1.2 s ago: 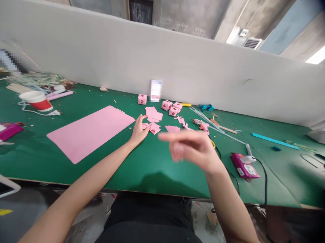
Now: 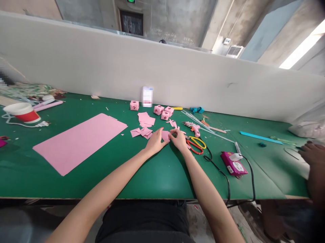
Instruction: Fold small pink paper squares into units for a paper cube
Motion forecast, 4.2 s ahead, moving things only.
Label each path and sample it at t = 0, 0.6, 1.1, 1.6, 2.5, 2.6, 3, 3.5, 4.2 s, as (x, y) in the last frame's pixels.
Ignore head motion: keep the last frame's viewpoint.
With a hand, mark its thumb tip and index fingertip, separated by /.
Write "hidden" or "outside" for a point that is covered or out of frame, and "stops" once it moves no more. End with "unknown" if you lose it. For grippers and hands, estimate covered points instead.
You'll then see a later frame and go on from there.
small pink paper square: (166, 136) (164, 135) (164, 136) (163, 134) (163, 131) (162, 126) (162, 130) (159, 134) (160, 138)
left hand: (168, 141)/(164, 129) (164, 138)/(163, 129) (162, 137)/(161, 129) (159, 134)/(159, 125) (158, 127)/(153, 120) (154, 125)/(151, 119) (156, 132)/(149, 125) (157, 136)/(151, 129) (158, 136)/(153, 129)
right hand: (170, 134)/(170, 132) (167, 135)/(167, 134) (166, 136)/(166, 135) (166, 135)/(163, 131) (166, 136)/(166, 130) (168, 136)/(168, 129) (162, 129)/(163, 128) (160, 135)/(165, 125) (161, 133)/(158, 135)

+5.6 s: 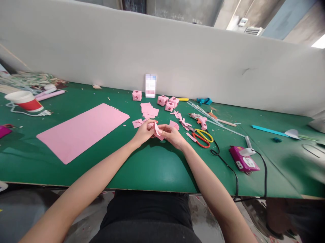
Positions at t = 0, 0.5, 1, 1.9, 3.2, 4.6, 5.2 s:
small pink paper square: (157, 131) (163, 127) (163, 125) (165, 127) (162, 126) (158, 126) (157, 126)
left hand: (160, 128)/(157, 124) (160, 126)/(157, 120) (159, 124)/(154, 119) (159, 125)/(153, 119) (157, 124)/(151, 118) stops
right hand: (158, 131)/(156, 128) (161, 127)/(162, 127) (163, 125)/(163, 126) (161, 126)/(161, 127) (162, 125)/(162, 129) (159, 127)/(160, 130) (157, 130)/(160, 134)

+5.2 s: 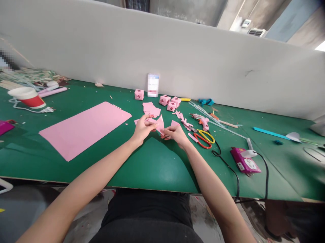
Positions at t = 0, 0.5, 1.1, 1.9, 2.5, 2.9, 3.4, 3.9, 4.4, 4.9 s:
small pink paper square: (159, 126) (158, 125) (157, 125) (162, 124) (165, 130) (166, 130) (165, 131) (166, 132) (164, 132) (159, 125)
left hand: (159, 124)/(153, 118) (158, 124)/(151, 116) (157, 123)/(149, 115) (161, 123)/(154, 111) (164, 129)/(159, 116) (165, 130)/(160, 117) (165, 130)/(160, 119) (165, 130)/(161, 119) (163, 130)/(161, 119) (158, 124)/(153, 115)
right hand: (159, 129)/(162, 134) (159, 132)/(161, 130) (159, 132)/(163, 124) (162, 125)/(162, 123) (165, 125)/(166, 126) (167, 123)/(167, 125) (168, 123)/(167, 123) (168, 121)/(168, 122) (168, 120)/(170, 125) (173, 116)/(165, 123)

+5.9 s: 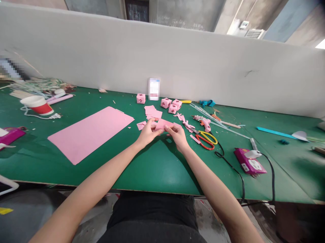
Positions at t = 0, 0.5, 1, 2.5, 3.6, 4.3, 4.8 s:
left hand: (165, 130)/(159, 121) (162, 126)/(155, 119) (161, 124)/(154, 118) (163, 124)/(158, 119) (159, 125)/(156, 120) (160, 129)/(159, 118) (162, 130)/(159, 119)

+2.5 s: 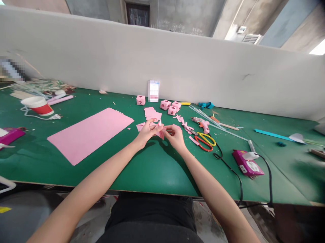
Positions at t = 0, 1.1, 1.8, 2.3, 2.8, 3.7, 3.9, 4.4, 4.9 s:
small pink paper square: (160, 130) (161, 127) (163, 129) (163, 128) (164, 127) (164, 123) (163, 122) (161, 122) (159, 128)
left hand: (162, 126)/(158, 120) (158, 126)/(156, 121) (160, 130)/(159, 119) (161, 131)/(159, 121) (161, 130)/(156, 120) (159, 124)/(153, 117) (160, 124)/(153, 117) (155, 118)/(154, 121) (156, 125)/(154, 120)
right hand: (162, 130)/(162, 129) (166, 127)/(168, 127) (165, 127)/(165, 129) (161, 132)/(164, 134) (163, 131)/(166, 134) (167, 127)/(166, 129) (168, 126)/(167, 130) (167, 127)/(165, 128) (162, 135)/(160, 130)

